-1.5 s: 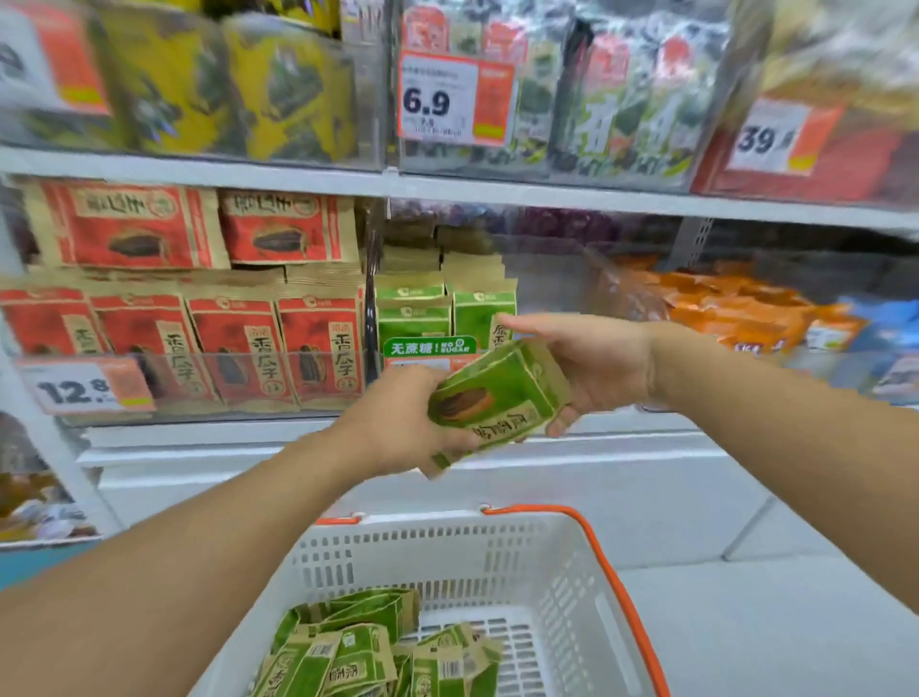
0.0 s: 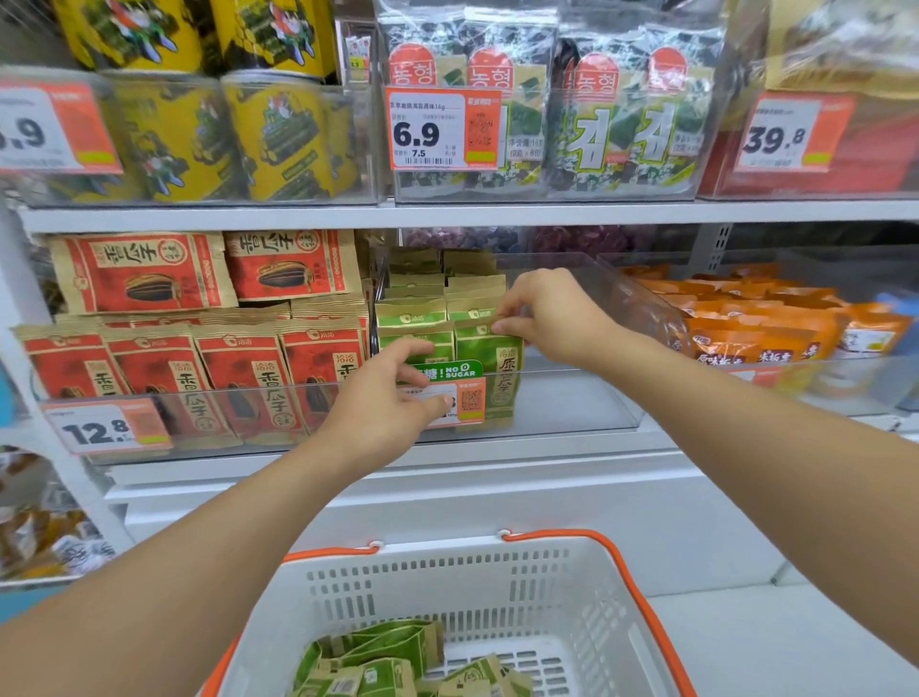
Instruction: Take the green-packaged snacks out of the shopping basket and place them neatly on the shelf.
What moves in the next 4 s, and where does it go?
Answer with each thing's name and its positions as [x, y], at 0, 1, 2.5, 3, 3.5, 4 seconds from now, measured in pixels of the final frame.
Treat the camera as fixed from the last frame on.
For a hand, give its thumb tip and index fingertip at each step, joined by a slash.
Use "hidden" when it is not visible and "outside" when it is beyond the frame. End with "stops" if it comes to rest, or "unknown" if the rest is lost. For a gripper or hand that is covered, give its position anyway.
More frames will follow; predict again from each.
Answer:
green sunflower seed packet: hidden outside [648, 303] [535, 296] [516, 288] [540, 289]
left hand: [451, 393]/[437, 344] [440, 491]/[435, 468] [515, 350]/[505, 308] [491, 277]/[473, 267] [490, 277]/[475, 265] [495, 298]/[482, 270]
right hand: [493, 325]/[497, 324] [545, 299]/[536, 350] [639, 301]/[622, 301] [523, 292]/[536, 289] [518, 271]/[536, 265] [566, 279]/[570, 278]

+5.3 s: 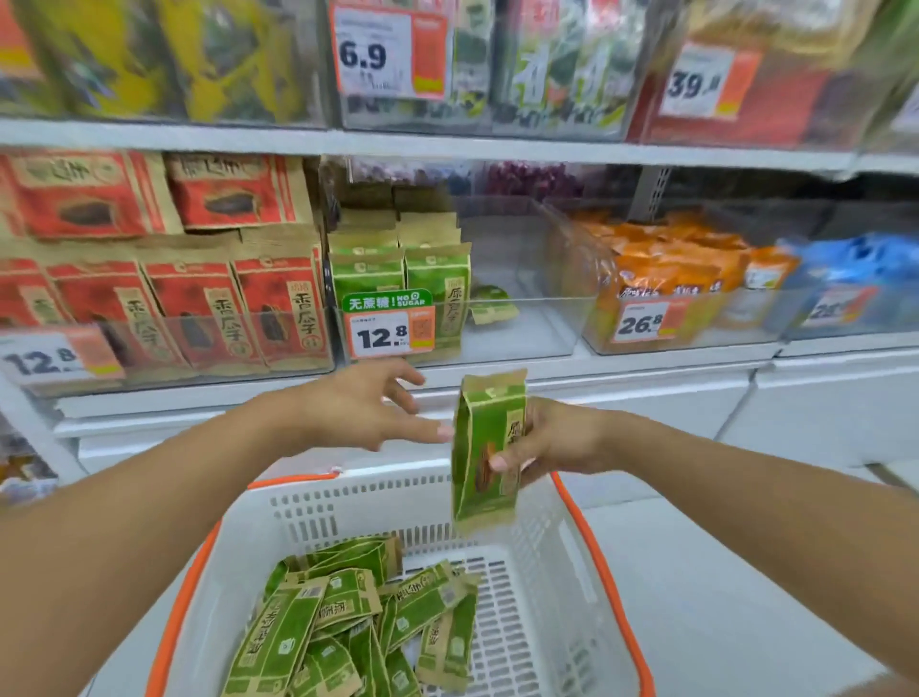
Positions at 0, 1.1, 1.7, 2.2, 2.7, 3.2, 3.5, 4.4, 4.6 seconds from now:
green sunflower seed packet: [491, 305] [493, 267] [466, 236] [463, 233] [464, 234] [462, 238] [463, 237] hidden hidden
green sunflower seed packet: [488, 450] [414, 237] [424, 230] [435, 229] [442, 228] [434, 231] [441, 229] [502, 215] [532, 218]
left hand: [457, 432]/[438, 385] [382, 270]/[378, 246] [392, 271]/[387, 246] [399, 269]/[391, 243] [408, 271]/[400, 246] [400, 272]/[393, 248] [407, 272]/[397, 247] [464, 265]/[453, 238] [453, 275]/[429, 250]
right hand: [491, 476]/[478, 462] [467, 252]/[483, 263] [482, 212]/[486, 204] [473, 221]/[487, 209] [464, 228]/[470, 229] [471, 236]/[474, 236] [469, 239]/[471, 239] [473, 259]/[471, 279] [508, 241]/[506, 253]

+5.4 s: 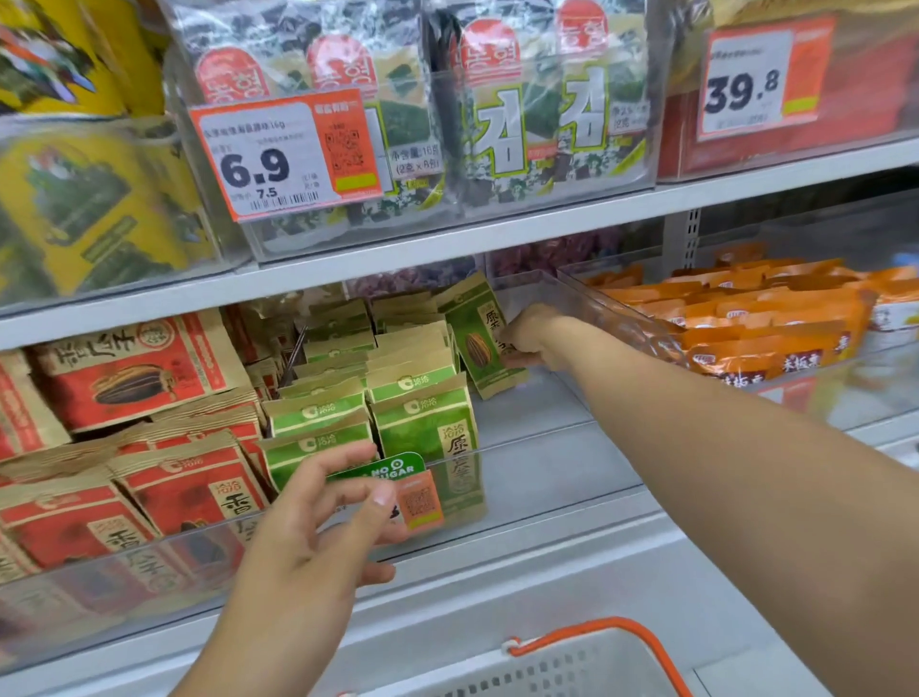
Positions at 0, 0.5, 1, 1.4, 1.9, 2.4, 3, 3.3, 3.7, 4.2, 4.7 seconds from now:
green sunflower seed packet: [484, 336] [474, 338] [460, 344] [460, 344] [460, 344] [460, 344] [460, 344] [460, 344] [460, 344] hidden hidden
green sunflower seed packet: hidden hidden hidden outside outside outside [423, 484] [504, 334] [538, 321] [485, 352] [486, 360]
left hand: [386, 492]/[382, 449] [384, 518]/[378, 466] [438, 624]/[435, 601] outside outside outside [441, 521]/[442, 484] [421, 440]/[397, 407] [398, 464]/[391, 429] [399, 497]/[396, 454] [414, 521]/[412, 475]
right hand: [495, 338]/[500, 338] [472, 334]/[483, 352] [496, 368]/[541, 382] outside outside outside [439, 380]/[447, 394] [527, 307]/[523, 302] [542, 290]/[557, 282] [502, 337]/[510, 330] [496, 370]/[512, 358]

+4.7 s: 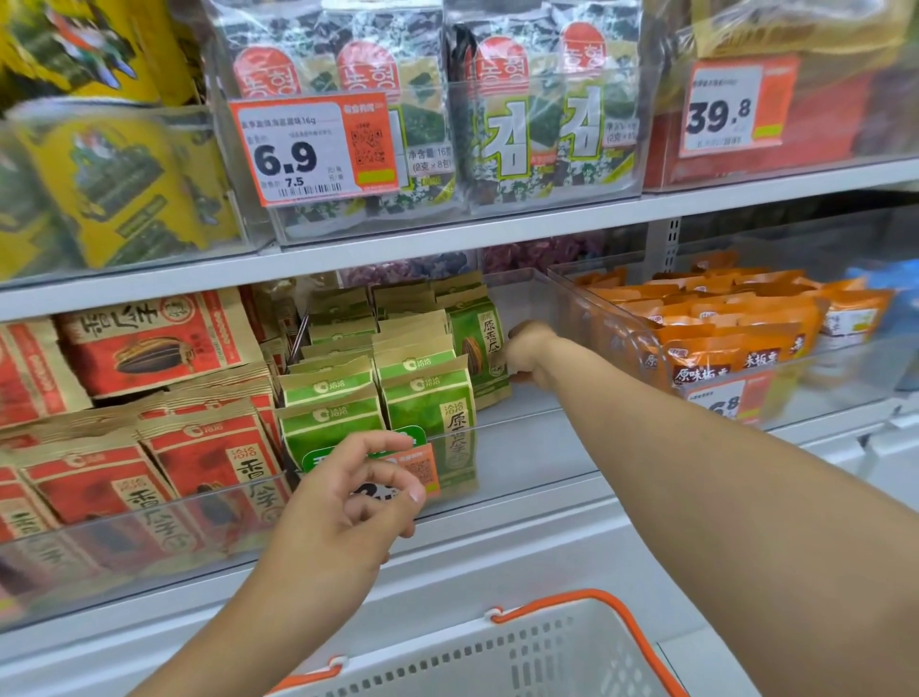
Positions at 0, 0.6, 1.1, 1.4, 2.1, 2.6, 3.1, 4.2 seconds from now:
green sunflower seed packet: [480, 349] [477, 347] [477, 345] [464, 336] stops
green sunflower seed packet: hidden hidden hidden hidden outside outside [458, 654] [487, 355]
left hand: [418, 484]/[418, 443] [427, 491]/[426, 451] [426, 491]/[428, 450] [432, 498]/[433, 457] outside outside [505, 620]/[505, 581] [402, 522]/[397, 490]
right hand: [488, 360]/[503, 350] [487, 372]/[475, 366] [483, 359]/[481, 353] [502, 354]/[501, 347] outside outside [484, 471]/[494, 470] [495, 352]/[506, 342]

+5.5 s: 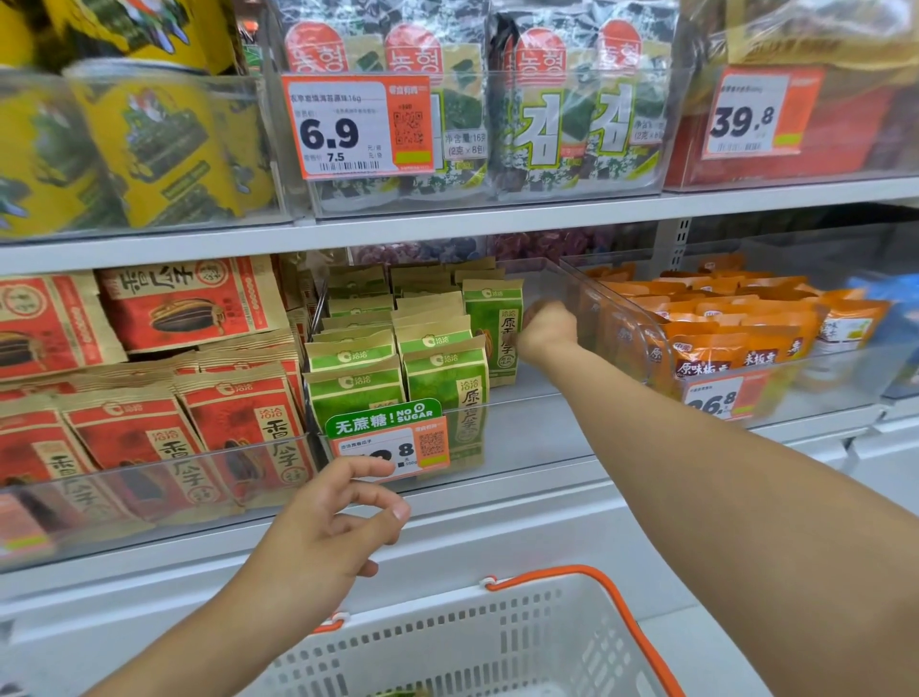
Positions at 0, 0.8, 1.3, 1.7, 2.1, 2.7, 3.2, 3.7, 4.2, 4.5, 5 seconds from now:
green sunflower seed packet: hidden hidden hidden outside [391, 652] [478, 479] [550, 343] [506, 346] stops
left hand: [401, 501]/[397, 469] [418, 568]/[408, 540] outside outside [322, 544]/[310, 673] [492, 498]/[481, 432] [417, 463]/[396, 428] [402, 474]/[391, 442] [399, 478]/[392, 445] [402, 478]/[395, 445] [406, 480]/[399, 447]
right hand: [509, 339]/[522, 332] [535, 335]/[553, 348] outside outside [428, 638]/[420, 622] [497, 479]/[481, 437] [553, 345]/[555, 324] [510, 345]/[525, 331] [507, 326]/[515, 334] [505, 322]/[509, 335] [504, 335]/[520, 336]

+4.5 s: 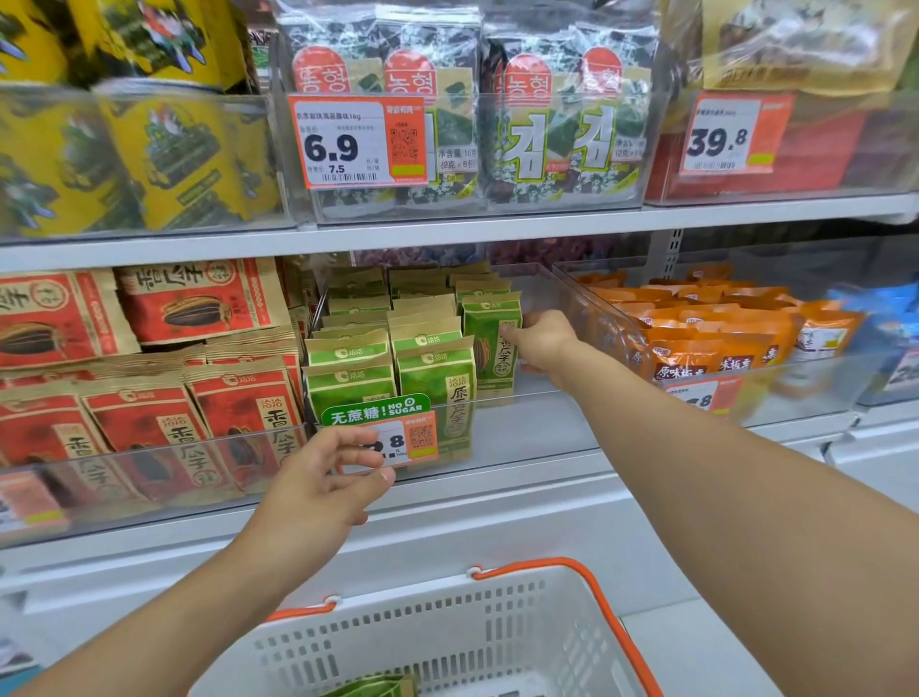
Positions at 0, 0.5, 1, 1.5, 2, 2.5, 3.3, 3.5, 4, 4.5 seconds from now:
green sunflower seed packet: outside outside outside outside outside outside [394, 630] [426, 517] [495, 333] [521, 353]
left hand: [391, 466]/[385, 436] [395, 468]/[389, 438] [396, 470]/[391, 440] [396, 468]/[388, 438] [422, 543]/[415, 522] outside [335, 533]/[330, 619] [425, 476]/[467, 511] [478, 423]/[436, 358] [402, 437]/[387, 408]
right hand: [497, 324]/[500, 336] [495, 336]/[510, 337] [501, 332]/[516, 329] [500, 334]/[522, 328] [482, 377]/[536, 373] outside [415, 613]/[421, 601] [491, 507]/[452, 494] [509, 347]/[503, 316] [523, 354]/[525, 338]

